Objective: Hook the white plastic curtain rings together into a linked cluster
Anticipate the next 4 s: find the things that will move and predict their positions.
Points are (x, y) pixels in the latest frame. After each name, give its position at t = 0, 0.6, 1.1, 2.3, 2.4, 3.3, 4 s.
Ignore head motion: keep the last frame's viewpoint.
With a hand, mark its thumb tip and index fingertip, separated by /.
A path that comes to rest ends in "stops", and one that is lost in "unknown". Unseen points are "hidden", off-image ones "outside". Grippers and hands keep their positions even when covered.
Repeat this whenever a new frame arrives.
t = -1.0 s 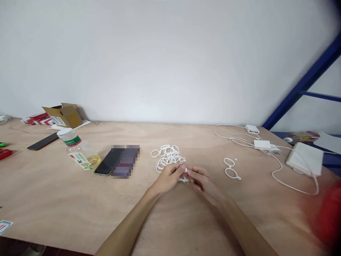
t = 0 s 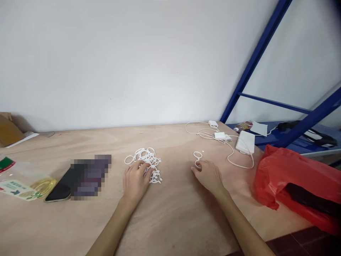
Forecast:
white curtain ring: (198, 164) (159, 160) (161, 175) hidden hidden hidden hidden
white curtain ring: (198, 154) (198, 154) (198, 154) (200, 154) (195, 157) (164, 177) hidden
left hand: (151, 167)/(150, 167) (157, 163)/(163, 172) (164, 171)/(161, 180) (150, 169)/(151, 169) (150, 168)/(152, 168) (162, 172)/(159, 180) (152, 168)/(154, 166)
right hand: (195, 166)/(196, 165) (165, 162)/(165, 167) (164, 164)/(164, 175) (200, 159)/(198, 157) (195, 157)/(193, 157) (167, 174)/(170, 180) (168, 165)/(167, 164)

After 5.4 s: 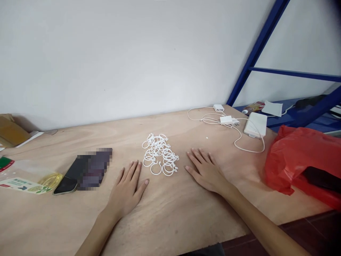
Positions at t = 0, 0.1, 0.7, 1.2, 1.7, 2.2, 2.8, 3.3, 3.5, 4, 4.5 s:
pile of white curtain rings: (160, 151) (160, 151) (160, 151) (160, 151) (156, 145) stops
white curtain ring: (168, 169) (168, 169) (168, 169) (168, 169) (157, 160) (160, 167) (166, 168) (163, 181) (164, 183) (144, 177) (142, 178)
left hand: (146, 183)/(142, 163) (147, 182)/(142, 163) (147, 182)/(142, 163) (146, 182)/(141, 163) (146, 182)/(143, 164) (151, 175)/(150, 163) (162, 169)/(165, 170) (172, 181)/(163, 186) (171, 181)/(166, 183) (149, 177)/(143, 173) (153, 170)/(151, 163)

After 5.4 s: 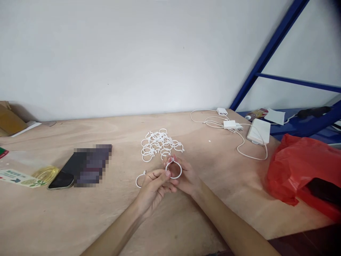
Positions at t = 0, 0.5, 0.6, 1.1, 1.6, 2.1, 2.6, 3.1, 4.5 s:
white curtain ring: (173, 169) (172, 169) (166, 168) (140, 177) (141, 189) hidden hidden hidden hidden
white curtain ring: hidden hidden hidden (166, 156) (169, 153) (177, 150) (158, 167) (161, 173) (140, 166)
left hand: (172, 171)/(172, 177) (170, 169)/(172, 177) (164, 165)/(163, 177) (140, 173)/(136, 177) (146, 182)/(147, 184) (155, 169)/(158, 165) (161, 174)/(158, 160) (166, 176)/(165, 169) (145, 165)/(142, 158)
right hand: (173, 156)/(170, 162) (171, 155)/(169, 161) (171, 151)/(168, 158) (168, 161)/(167, 156) (172, 157)/(170, 158) (176, 148)/(178, 153) (167, 158)/(164, 161) (162, 163)/(162, 166) (172, 158)/(170, 158)

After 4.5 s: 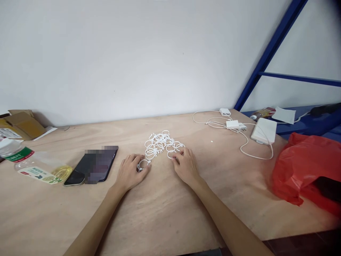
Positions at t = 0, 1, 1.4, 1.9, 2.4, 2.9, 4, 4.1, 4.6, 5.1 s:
pile of white curtain rings: (161, 144) (169, 137) (173, 137) stops
white curtain ring: (144, 165) hidden hidden (151, 153) stops
white curtain ring: (172, 154) (176, 149) (178, 147) (172, 160) (168, 169) (165, 175) (146, 163) stops
white curtain ring: hidden hidden hidden hidden (182, 147) (182, 147) (181, 153) (180, 154) (163, 161) (160, 167)
left hand: (148, 165)/(146, 158) (167, 146)/(162, 141) (159, 153)/(158, 144) (151, 156)/(155, 149) (175, 175)/(170, 165) (170, 173)/(162, 180) (132, 152)/(121, 144) (125, 152)/(115, 145) (170, 172)/(164, 152) (171, 172)/(165, 156)
right hand: (174, 158)/(172, 158) (178, 152)/(176, 152) (179, 149)/(178, 150) (173, 148)/(173, 157) (169, 153)/(168, 161) (163, 162)/(161, 167) (182, 155)/(181, 157) (180, 156)/(180, 157) (167, 158)/(168, 161) (162, 161)/(160, 161)

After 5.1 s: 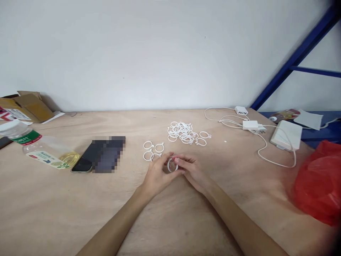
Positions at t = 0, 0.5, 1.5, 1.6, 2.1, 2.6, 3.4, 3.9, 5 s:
white curtain ring: (201, 142) (201, 142) (201, 142) (201, 142) (201, 142) (202, 142) (172, 161) (177, 166) (163, 164)
left hand: (182, 171)/(176, 154) (130, 143)/(121, 137) (187, 173)/(184, 159) (184, 168)/(183, 159) (180, 167)/(181, 168) (161, 162)/(162, 150) (176, 165)/(174, 155) (180, 168)/(180, 165) (168, 164)/(170, 154)
right hand: (175, 159)/(172, 159) (177, 156)/(175, 158) (179, 157)/(178, 161) (180, 158)/(178, 160) (177, 158)/(175, 164) (200, 150)/(199, 146) (176, 158)/(175, 158) (178, 157)/(176, 163) (203, 138)/(207, 142)

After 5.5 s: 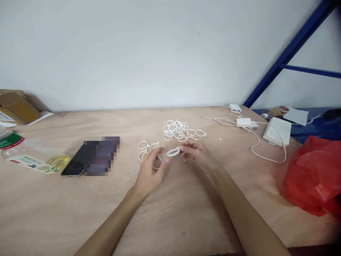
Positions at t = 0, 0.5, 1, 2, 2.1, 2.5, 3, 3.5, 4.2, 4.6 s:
white curtain ring: (174, 151) (167, 162) (165, 162) (166, 160) (167, 167) (171, 166) (169, 166) (172, 170) (162, 163) (163, 164)
left hand: (167, 160)/(165, 149) (170, 164)/(172, 155) (167, 163)/(168, 156) (168, 159)/(165, 150) (170, 161)/(170, 154) (175, 169)/(175, 157) (175, 169)/(173, 159) (175, 175)/(176, 162) (163, 163)/(165, 155) (167, 164)/(169, 157)
right hand: (180, 147)/(181, 148) (170, 152)/(166, 155) (174, 147)/(171, 150) (177, 157)/(172, 160) (174, 160)/(168, 161) (173, 156)/(170, 149) (171, 154)/(169, 161) (187, 142)/(187, 137) (197, 137)/(196, 137) (196, 141)/(190, 139)

